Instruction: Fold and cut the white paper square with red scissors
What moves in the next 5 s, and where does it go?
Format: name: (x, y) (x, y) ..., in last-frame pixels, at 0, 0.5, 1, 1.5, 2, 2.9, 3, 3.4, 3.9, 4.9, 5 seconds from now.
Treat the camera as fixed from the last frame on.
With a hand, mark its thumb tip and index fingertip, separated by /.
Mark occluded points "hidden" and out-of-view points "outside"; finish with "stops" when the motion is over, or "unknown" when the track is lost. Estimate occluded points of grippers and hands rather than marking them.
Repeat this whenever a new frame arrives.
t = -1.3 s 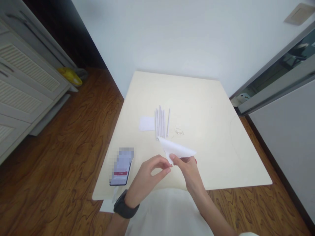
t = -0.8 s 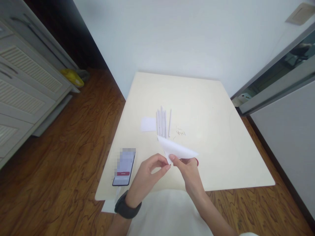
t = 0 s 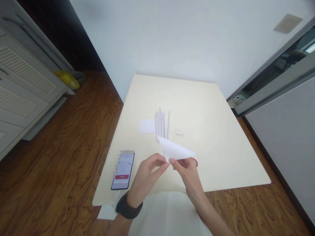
folded white paper square: (174, 150) (172, 150) (170, 151) (168, 150) (177, 156) (180, 164) (180, 164) (184, 164) (185, 164) (177, 160) (177, 160)
left hand: (169, 163)/(166, 167) (167, 165)/(165, 167) (166, 163)/(162, 169) (164, 163)/(162, 168) (168, 168)/(170, 173) (164, 168)/(163, 172) (164, 165)/(163, 170) (174, 165)/(172, 165) (173, 164)/(173, 167) (163, 159)/(162, 164) (163, 160)/(163, 165)
right hand: (170, 158)/(170, 158) (169, 157)/(169, 157) (171, 160)/(170, 159) (186, 149)/(183, 140) (180, 164)/(176, 152) (179, 159)/(180, 161) (179, 158)/(180, 160) (183, 158)/(182, 157) (184, 159)/(183, 157) (183, 160)/(187, 167) (183, 160)/(187, 167)

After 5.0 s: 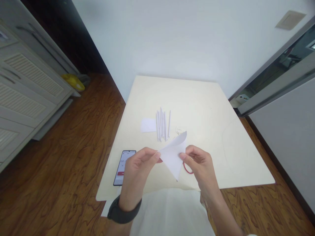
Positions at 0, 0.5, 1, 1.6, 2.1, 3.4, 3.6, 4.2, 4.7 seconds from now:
folded white paper square: (174, 155) (174, 154) (172, 153) (170, 152) (166, 149) (177, 164) (177, 166) (178, 167) (176, 169)
left hand: (161, 154)/(160, 159) (159, 154)/(160, 159) (158, 153)/(159, 159) (156, 152)/(156, 157) (151, 150)/(151, 154) (165, 159)/(166, 163) (166, 160)/(166, 162) (166, 160)/(166, 165) (165, 160)/(165, 166)
right hand: (180, 154)/(184, 161) (179, 154)/(178, 160) (177, 155)/(182, 166) (174, 159)/(172, 173) (173, 164)/(171, 175) (178, 156)/(175, 160) (179, 157)/(176, 163) (182, 157)/(179, 166) (186, 155)/(185, 166)

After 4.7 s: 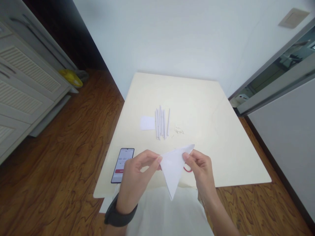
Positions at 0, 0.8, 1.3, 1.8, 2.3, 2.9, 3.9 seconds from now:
folded white paper square: (174, 168) (168, 169) (166, 156) (168, 156) (172, 162) (179, 162) (162, 154)
left hand: (162, 158)/(162, 164) (159, 159)/(159, 162) (176, 166)/(174, 179) (171, 165)/(163, 181) (173, 168)/(175, 178) (170, 168)/(162, 189) (154, 158)/(144, 179)
right hand: (184, 153)/(183, 165) (183, 151)/(186, 157) (187, 150)/(187, 159) (173, 162)/(172, 177) (174, 167)/(174, 171) (180, 168)/(180, 186) (177, 162)/(180, 183)

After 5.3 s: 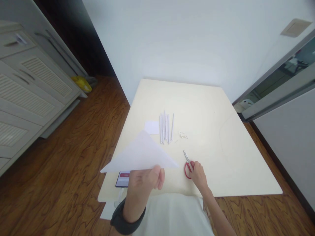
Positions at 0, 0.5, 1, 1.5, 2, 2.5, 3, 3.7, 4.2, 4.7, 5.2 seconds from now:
folded white paper square: (141, 155) (155, 161) (159, 156) (158, 157) (165, 158) (166, 160) (168, 166) (163, 156) (163, 160) (161, 162) (162, 174)
red-handled scissors: (189, 164) (197, 162) (204, 170) (201, 175) (203, 181) (205, 183) (206, 187) (198, 181) (200, 185) (197, 187) (199, 191)
left hand: (158, 164)/(158, 188) (167, 174)/(163, 192) (179, 181)/(173, 204) (178, 177)/(174, 203) (182, 180)/(180, 211) (167, 172)/(164, 198) (135, 151)/(131, 171) (177, 185)/(173, 207) (164, 171)/(157, 190) (170, 182)/(167, 193) unknown
right hand: (189, 166)/(190, 162) (188, 174)/(186, 168) (181, 186)/(195, 171) (181, 184)/(189, 172) (180, 189)/(192, 177) (183, 194)/(190, 177) (182, 202)/(191, 184) (177, 183)/(185, 175) (178, 190)/(186, 180) (176, 192)/(183, 182) (179, 203)/(184, 192)

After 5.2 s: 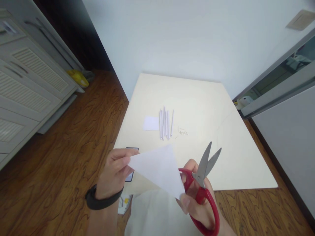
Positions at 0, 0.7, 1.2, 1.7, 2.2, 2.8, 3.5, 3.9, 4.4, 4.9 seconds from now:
folded white paper square: (160, 168) (153, 169) (160, 173) (164, 172) (162, 163) (157, 156) (155, 145) (149, 152) (134, 150) (131, 144)
red-handled scissors: (199, 185) (190, 190) (198, 162) (200, 159) (203, 160) (188, 175) (196, 171) (198, 175) (192, 180) (189, 185)
right hand: (178, 196)/(184, 185) (173, 205)/(182, 184) (175, 168)/(192, 158) (177, 162)/(193, 149) (184, 163)/(196, 158) (172, 176)/(181, 166) (178, 177)/(188, 169) (176, 178)/(189, 173) (179, 186)/(188, 180) (203, 203)/(180, 189)

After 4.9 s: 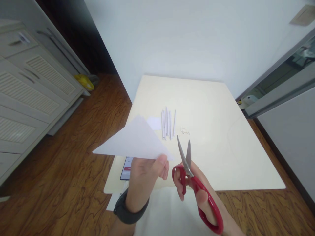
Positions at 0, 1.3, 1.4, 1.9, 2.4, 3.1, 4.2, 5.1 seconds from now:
folded white paper square: (135, 141) (146, 140) (146, 141) (145, 140) (146, 140) (149, 139) (145, 142) (143, 156)
red-handled scissors: (190, 179) (185, 181) (185, 182) (186, 181) (186, 179) (186, 179) (184, 179) (186, 191)
left hand: (165, 154)/(162, 175) (172, 159)/(173, 180) (171, 160)/(173, 179) (169, 160)/(172, 177) (170, 158)/(172, 180) (170, 157)/(169, 176) (169, 154)/(169, 175) (167, 163)/(164, 179)
right hand: (204, 195)/(183, 184) (186, 188)/(172, 193) (183, 186)/(172, 192) (182, 185)/(176, 192) (182, 181)/(177, 198) (180, 182)/(180, 202) (176, 183)/(182, 204) (177, 199)/(186, 215)

